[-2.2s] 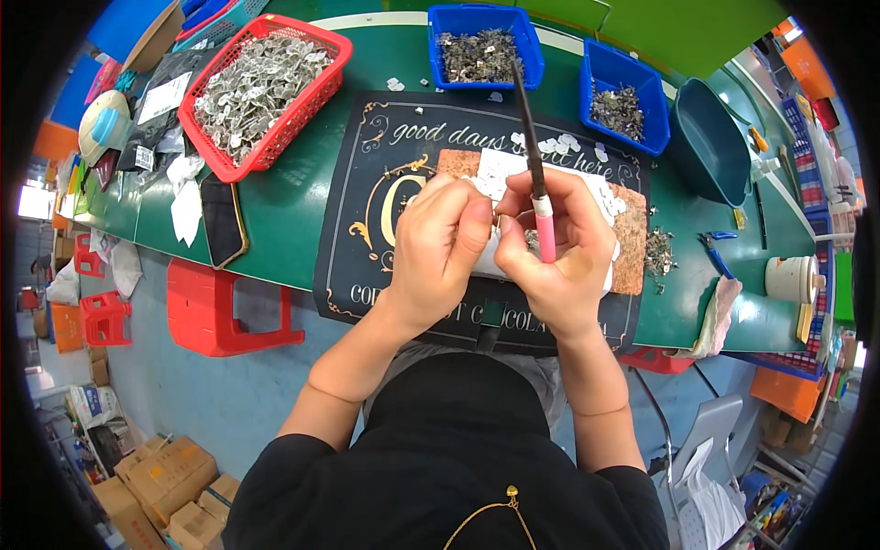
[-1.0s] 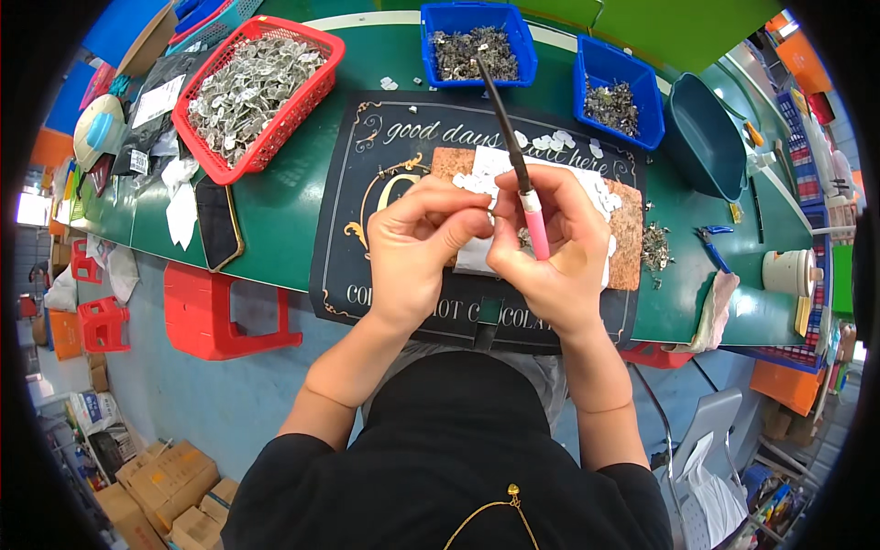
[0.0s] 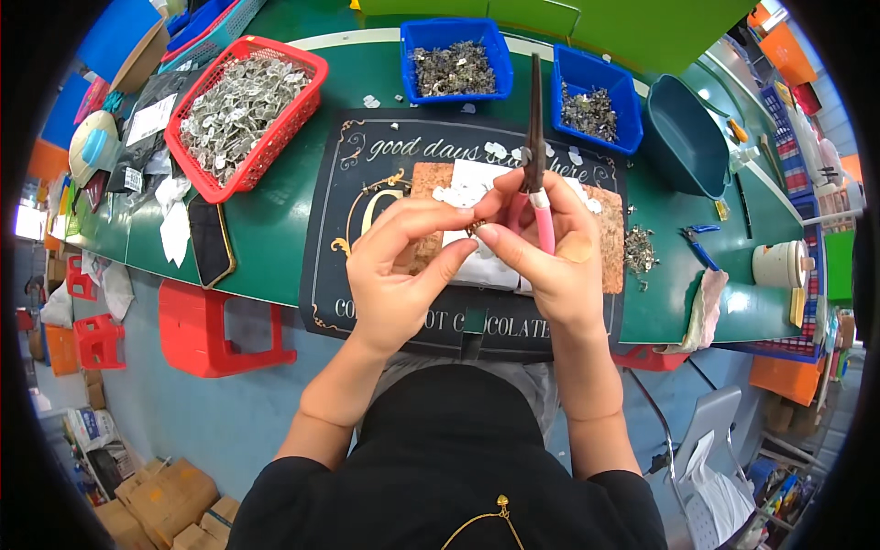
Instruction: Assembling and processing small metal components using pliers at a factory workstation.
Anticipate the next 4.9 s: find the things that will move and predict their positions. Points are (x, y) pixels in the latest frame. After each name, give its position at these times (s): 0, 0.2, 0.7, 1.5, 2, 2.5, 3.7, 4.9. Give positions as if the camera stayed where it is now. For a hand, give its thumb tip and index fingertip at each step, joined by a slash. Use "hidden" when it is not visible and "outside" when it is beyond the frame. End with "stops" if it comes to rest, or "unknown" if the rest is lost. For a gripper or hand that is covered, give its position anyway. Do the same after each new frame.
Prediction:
pink-handled pliers: (535, 172) (547, 182) (543, 190) (534, 169) (547, 165) (546, 174) (485, 277) (487, 306)
small metal clip: (474, 227) (483, 228) (482, 225) (489, 226) (479, 221) (481, 227) (407, 229) (418, 257)
left hand: (471, 243)/(462, 212) (466, 245)/(465, 217) (476, 234)/(462, 219) (485, 229)/(472, 228) (468, 222)/(465, 217) (471, 232)/(466, 218) (380, 237)/(400, 235) (397, 270)/(412, 246)
right hand: (492, 231)/(500, 180) (494, 238)/(503, 188) (491, 235)/(505, 192) (491, 239)/(500, 184) (489, 234)/(503, 185) (489, 238)/(502, 183) (500, 297)/(505, 278) (481, 341)/(476, 317)

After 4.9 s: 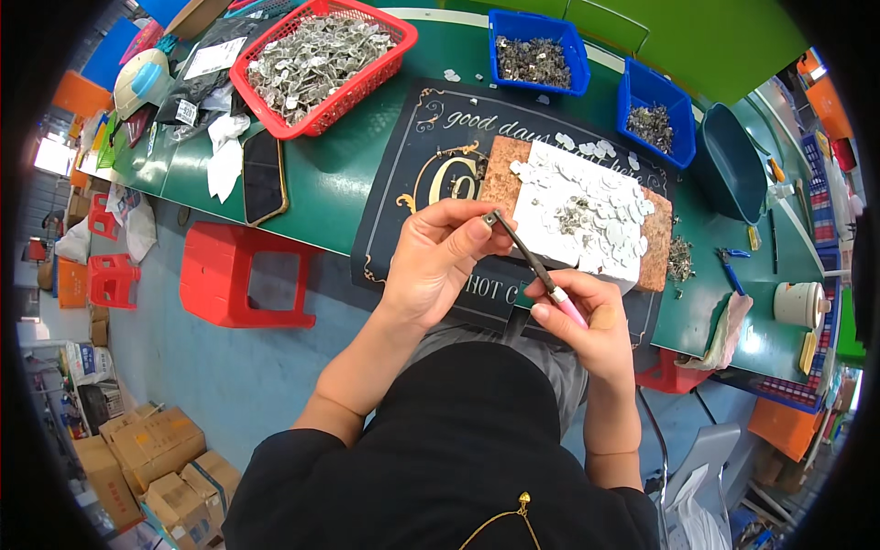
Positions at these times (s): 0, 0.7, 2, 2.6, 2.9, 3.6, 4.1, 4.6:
pink-handled pliers: (545, 278) (541, 279) (596, 286) (576, 293) (572, 293) (562, 300) (551, 291) (623, 294)
left hand: (472, 225)/(489, 205) (472, 222)/(494, 202) (453, 175)/(457, 156) (520, 228)/(526, 230) (508, 225)/(523, 243) (509, 257)/(532, 232) (509, 247)/(520, 228) (500, 194)/(509, 178)
right hand: (535, 311)/(532, 287) (534, 313)/(527, 297) (583, 326)/(591, 287) (569, 318)/(583, 289) (569, 314)/(580, 287) (568, 322)/(553, 309) (555, 310)/(565, 289) (611, 319)/(621, 298)

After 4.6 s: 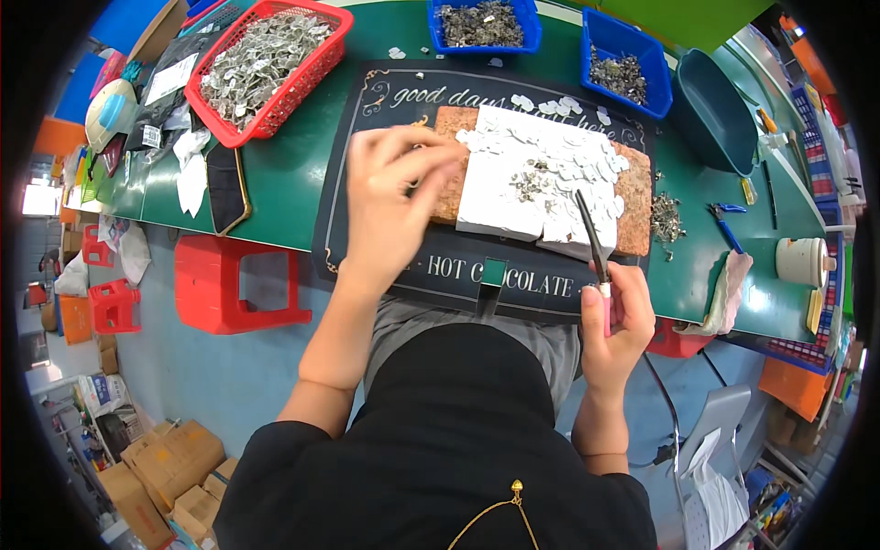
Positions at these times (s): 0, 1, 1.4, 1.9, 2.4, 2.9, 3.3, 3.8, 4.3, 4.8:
pink-handled pliers: (600, 261) (534, 263) (534, 260) (529, 262) (509, 259) (612, 249) (587, 238) (538, 249) (523, 251) (511, 252)
small metal clip: hidden (475, 205) (475, 201) (478, 205) (454, 196) hidden hidden hidden hidden hidden
small metal clip: hidden hidden hidden hidden hidden hidden (515, 151) (464, 190) (467, 195) (457, 192)
left hand: (449, 166)/(456, 148) (443, 197)/(475, 186) (444, 196)/(474, 182) (457, 211)/(490, 190) (440, 199)/(448, 180) (487, 150)/(498, 134) (502, 158)/(501, 149) (445, 177)/(467, 187) (440, 180)/(480, 171) (426, 191)/(461, 176)
right hand: (588, 289)/(599, 266) (535, 288)/(531, 265) (536, 285)/(529, 265) (533, 289)/(519, 279) (510, 285)/(526, 260) (602, 275)/(615, 255) (579, 266)/(595, 245) (534, 280)/(537, 254) (529, 280)/(516, 265) (522, 274)/(503, 265)

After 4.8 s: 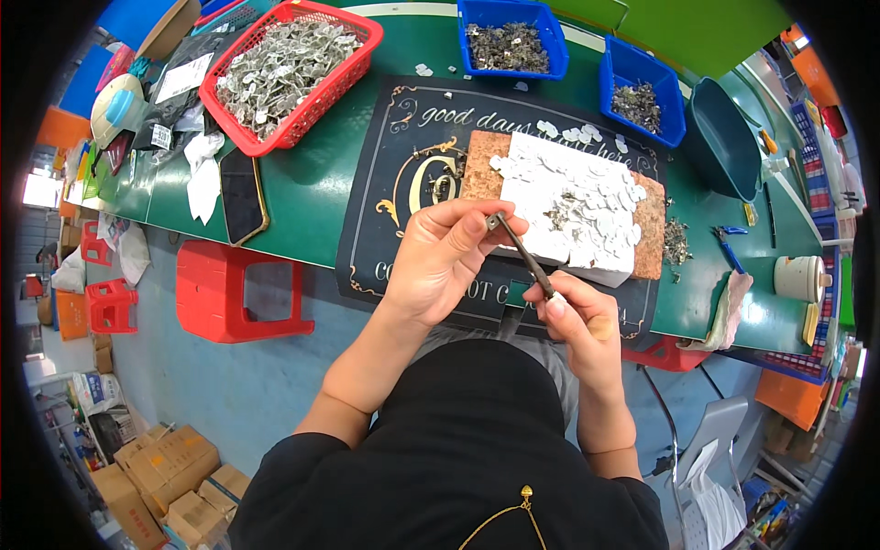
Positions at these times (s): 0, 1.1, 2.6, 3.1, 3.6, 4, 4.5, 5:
pink-handled pliers: (540, 278) (635, 275) (539, 287) (535, 291) (532, 289) (542, 281) (614, 276) (550, 288)
small metal clip: hidden hidden hidden hidden hidden hidden (557, 201) (508, 211)
left hand: (469, 220)/(501, 206) (468, 194)/(474, 176) (483, 239)/(477, 202) (473, 242)/(502, 212) (478, 240)/(501, 216) (456, 201)/(459, 185) (541, 212)/(549, 200) (485, 218)/(500, 202)
right hand: (551, 299)/(531, 289) (624, 301)/(635, 282) (547, 314)/(524, 299) (551, 318)/(522, 307) (531, 316)/(527, 297) (539, 307)/(557, 282) (601, 304)/(618, 285) (548, 320)/(548, 296)

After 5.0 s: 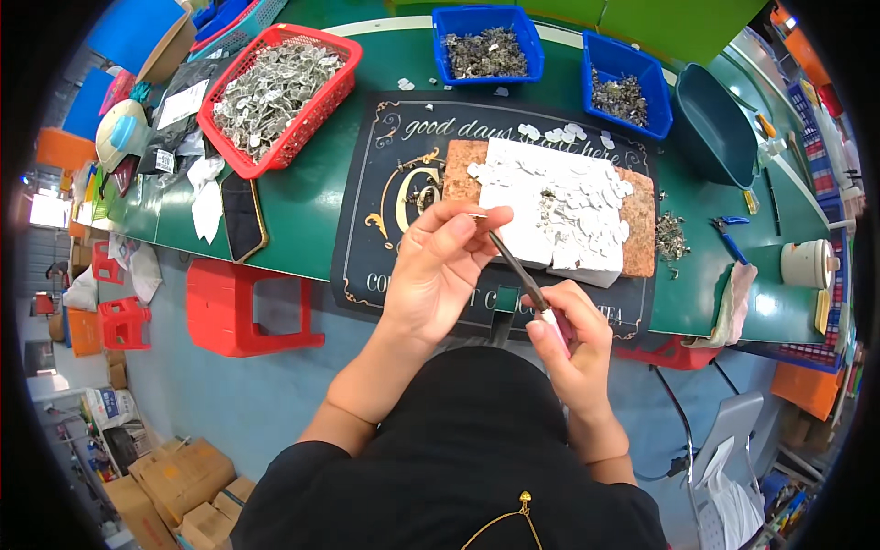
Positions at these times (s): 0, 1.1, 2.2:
small metal clip: (480, 217) (482, 242) (484, 245)
left hand: (457, 226)/(472, 209) (480, 253)/(479, 229) (478, 253)/(480, 235)
right hand: (532, 324)/(533, 300) (530, 328)/(519, 303) (538, 322)/(518, 310)

